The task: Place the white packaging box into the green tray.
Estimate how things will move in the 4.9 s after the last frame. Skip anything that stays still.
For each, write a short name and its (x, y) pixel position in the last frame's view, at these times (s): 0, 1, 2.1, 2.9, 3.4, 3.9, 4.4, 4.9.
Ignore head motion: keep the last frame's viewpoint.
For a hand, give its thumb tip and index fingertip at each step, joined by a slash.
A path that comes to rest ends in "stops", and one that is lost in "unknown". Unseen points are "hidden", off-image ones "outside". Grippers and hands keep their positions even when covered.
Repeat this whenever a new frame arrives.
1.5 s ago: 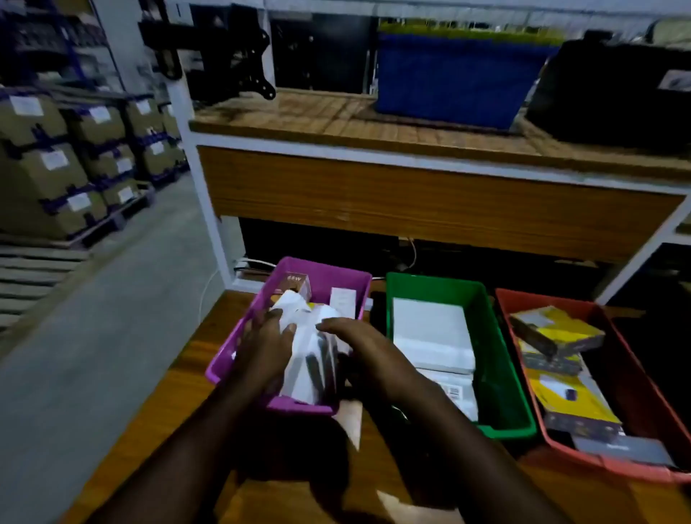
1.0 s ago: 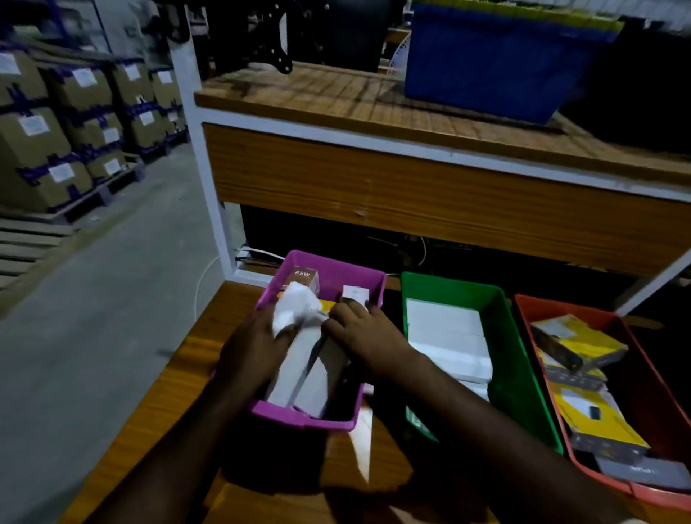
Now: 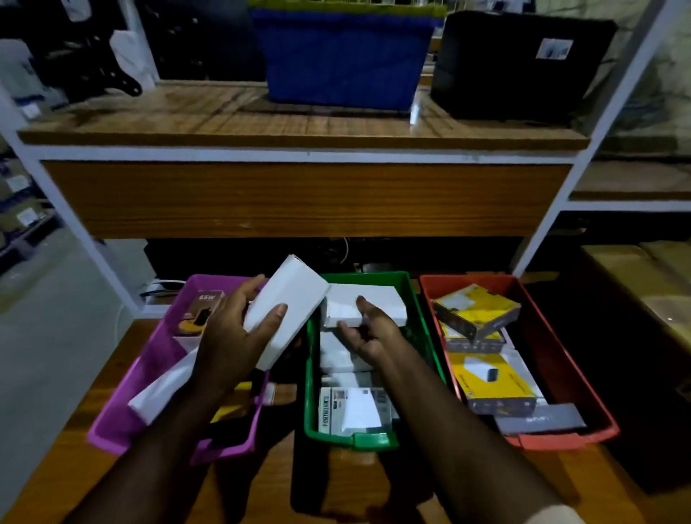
long white packaging box: (364, 306) (351, 295) stops
long white packaging box: (283, 311) (302, 321) (357, 332) (365, 333) stops
small white Portronics box: (354, 412) (354, 412) (354, 412) (347, 409) (351, 401) (395, 379) (572, 358) (533, 347)
left hand: (279, 307)/(262, 277) (296, 320)/(293, 294) (343, 355)/(339, 300) (327, 374)/(323, 339) (323, 398)/(322, 369) (377, 370)/(362, 327) (516, 406)/(501, 348) (498, 409)/(492, 367)
right hand: (351, 300)/(346, 310) (362, 319)/(358, 287) (380, 360)/(381, 317) (352, 393)/(353, 367) (324, 419)/(348, 386) (394, 375)/(404, 357) (572, 371)/(575, 351) (524, 361)/(526, 353)

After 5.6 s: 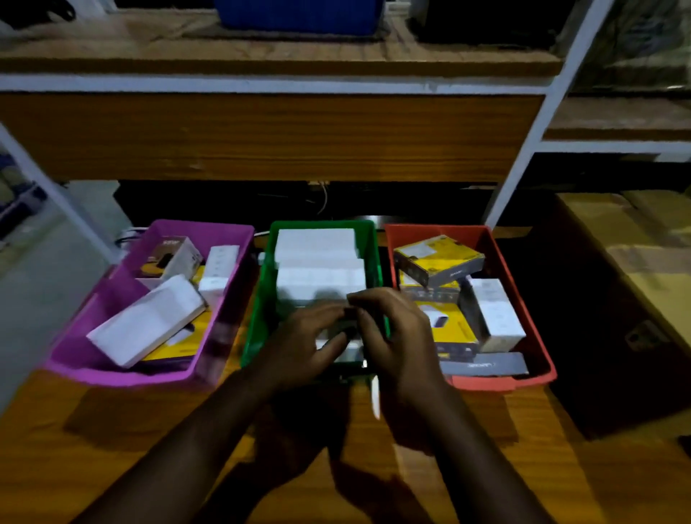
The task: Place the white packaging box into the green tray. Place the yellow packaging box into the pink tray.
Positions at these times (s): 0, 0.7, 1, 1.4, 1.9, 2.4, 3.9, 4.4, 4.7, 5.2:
long white packaging box: (147, 320) (177, 305) (155, 297) (256, 333) (314, 327) (316, 332) (316, 334) (337, 332) stops
yellow and grey Lapcare box: (437, 259) (437, 259) (437, 259) (437, 259) (437, 259) (437, 259) (437, 259) (448, 258) (450, 257) (423, 213)
yellow and grey Lapcare box: (429, 288) (429, 288) (429, 288) (429, 288) (429, 288) (429, 288) (429, 288) (429, 288) (427, 280) (424, 266)
left hand: (349, 331)/(355, 307) (157, 337)/(150, 286) (129, 315)/(118, 273) (236, 309)/(245, 293) (292, 356)/(296, 306) (291, 358)/(300, 273) (306, 291)/(303, 250) (443, 281)/(436, 239) (448, 291)/(438, 242) (409, 237)/(409, 210)
right hand: (362, 308)/(353, 300) (154, 313)/(147, 310) (176, 313)/(164, 286) (259, 361)/(252, 282) (321, 356)/(326, 302) (331, 374)/(332, 329) (319, 327)/(324, 311) (449, 310)/(442, 297) (443, 308)/(438, 299) (407, 300)/(418, 289)

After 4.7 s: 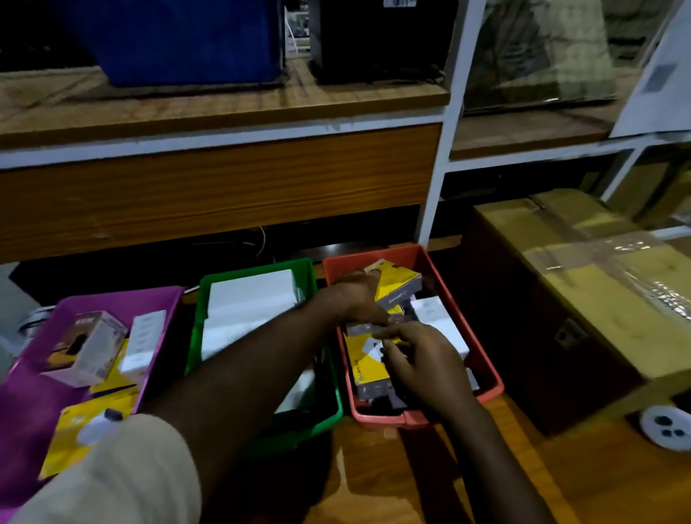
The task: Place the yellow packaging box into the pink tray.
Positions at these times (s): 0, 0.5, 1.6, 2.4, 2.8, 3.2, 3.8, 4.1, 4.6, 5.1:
yellow and grey Lapcare box: (391, 283) (353, 248) (80, 404) (110, 411) hidden hidden hidden hidden hidden hidden
yellow and grey Lapcare box: (376, 311) (366, 298) (170, 330) (89, 399) (28, 435) (59, 422) (68, 413) (56, 417) (48, 429) (65, 424)
small brown and white 65W charger box: (84, 348) (84, 348) (84, 348) (84, 348) (84, 348) (84, 348) (84, 348) (84, 348) (90, 338) (96, 332)
left hand: (392, 321)/(376, 271) (339, 278)/(336, 250) (14, 394)/(37, 399) (93, 424)/(93, 393) outside/(37, 385) (18, 429)/(35, 408) (47, 451)/(64, 394) (61, 442)/(80, 401) (79, 360)/(69, 351) (103, 342)/(86, 324)
right hand: (387, 343)/(381, 334) (353, 339)/(363, 324) (183, 373)/(171, 323) (109, 431)/(81, 394) (64, 487)/(19, 433) (76, 457)/(76, 402) (70, 431)/(87, 410) (48, 446)/(47, 419) (79, 395)/(86, 375) (93, 373)/(105, 354)

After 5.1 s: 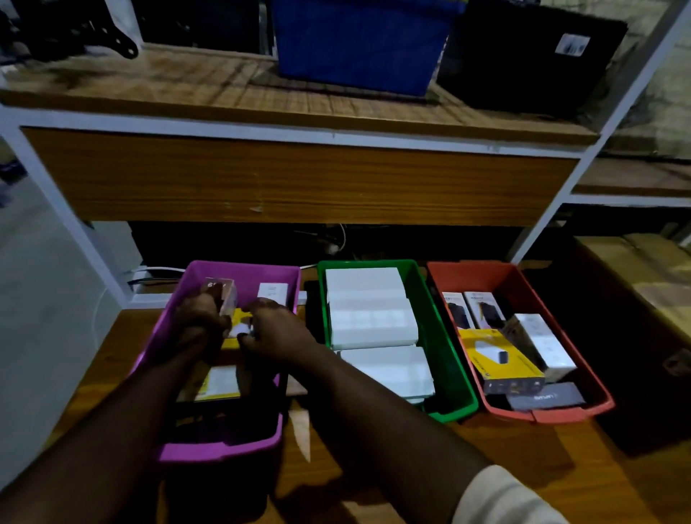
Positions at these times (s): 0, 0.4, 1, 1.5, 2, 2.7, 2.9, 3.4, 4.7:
small brown and white 65W charger box: (218, 297) (203, 291) (193, 293) (437, 278) (490, 270) (457, 282) (462, 293) (457, 287) (462, 290)
small white Portronics box: (272, 294) (269, 292) (263, 293) (494, 307) (563, 281) (530, 281) (523, 280) (521, 274) (494, 286)
left hand: (238, 307)/(219, 287) (214, 312)/(186, 275) (207, 308)/(157, 273) (447, 292)/(419, 265) (504, 287)/(486, 244) (484, 297)/(456, 276) (470, 290)/(445, 270) (484, 307)/(462, 278) (483, 318)/(482, 291)
right hand: (246, 334)/(251, 318) (233, 331)/(249, 295) (252, 316)/(282, 266) (508, 318)/(524, 292) (580, 287)/(591, 268) (537, 282)/(546, 265) (533, 281)/(541, 259) (537, 267)/(537, 249) (485, 298)/(492, 287)

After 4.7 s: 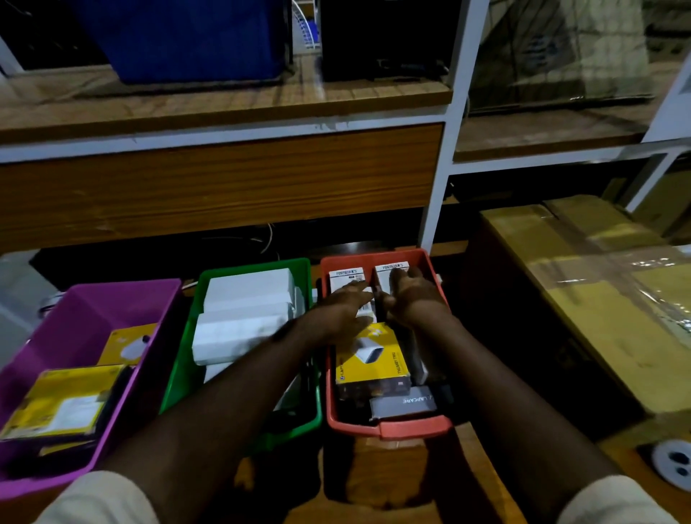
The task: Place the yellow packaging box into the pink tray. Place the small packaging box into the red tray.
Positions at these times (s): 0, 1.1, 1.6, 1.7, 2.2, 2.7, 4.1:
yellow and grey Lapcare box: (370, 359) (365, 314) (313, 291) (308, 293) (252, 349) (29, 351) (11, 385)
yellow and grey Lapcare box: (403, 403) hidden (371, 385) (376, 377) (296, 352) (89, 343) outside
left hand: (369, 316)/(375, 285) (360, 330)/(355, 284) (276, 298)/(255, 271) (268, 301)/(247, 276) (229, 338)/(229, 306) outside/(40, 315) outside/(5, 306)
right hand: (377, 292)/(393, 279) (388, 398)/(377, 375) (382, 365)/(378, 337) (395, 346)/(389, 323) (294, 299)/(303, 283) (66, 319)/(130, 302) outside/(26, 277)

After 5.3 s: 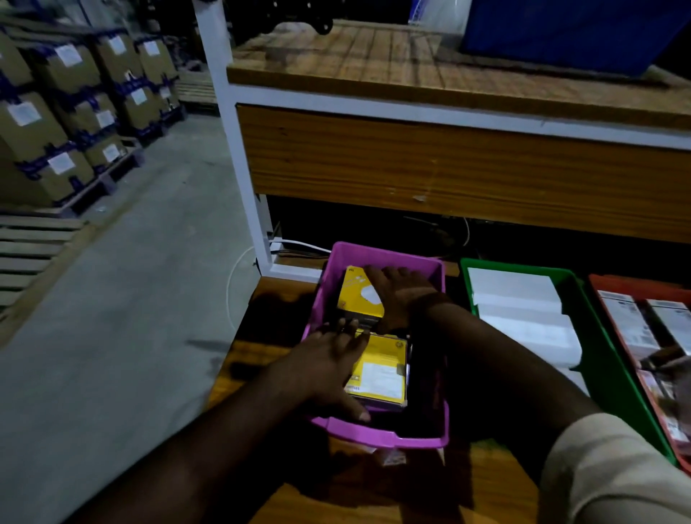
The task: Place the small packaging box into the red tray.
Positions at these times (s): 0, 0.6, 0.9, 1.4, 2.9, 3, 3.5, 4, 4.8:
yellow and grey Lapcare box: (376, 368) (376, 368) (376, 368) (374, 361) (365, 341) stops
left hand: (365, 415)/(369, 327) (335, 399)/(357, 338) (325, 385)/(362, 331) (315, 382)/(348, 336) (357, 338)/(351, 307) (360, 338)/(352, 300) (349, 357)/(347, 300) (338, 374)/(334, 292) (368, 373)/(348, 299)
right hand: (373, 332)/(368, 263) (386, 281)/(394, 281) (394, 297)/(383, 292) (383, 309)/(392, 301) (383, 383)/(382, 306) (381, 383)/(383, 307) (380, 383)/(387, 309) (400, 316)/(398, 332) (397, 309)/(381, 314)

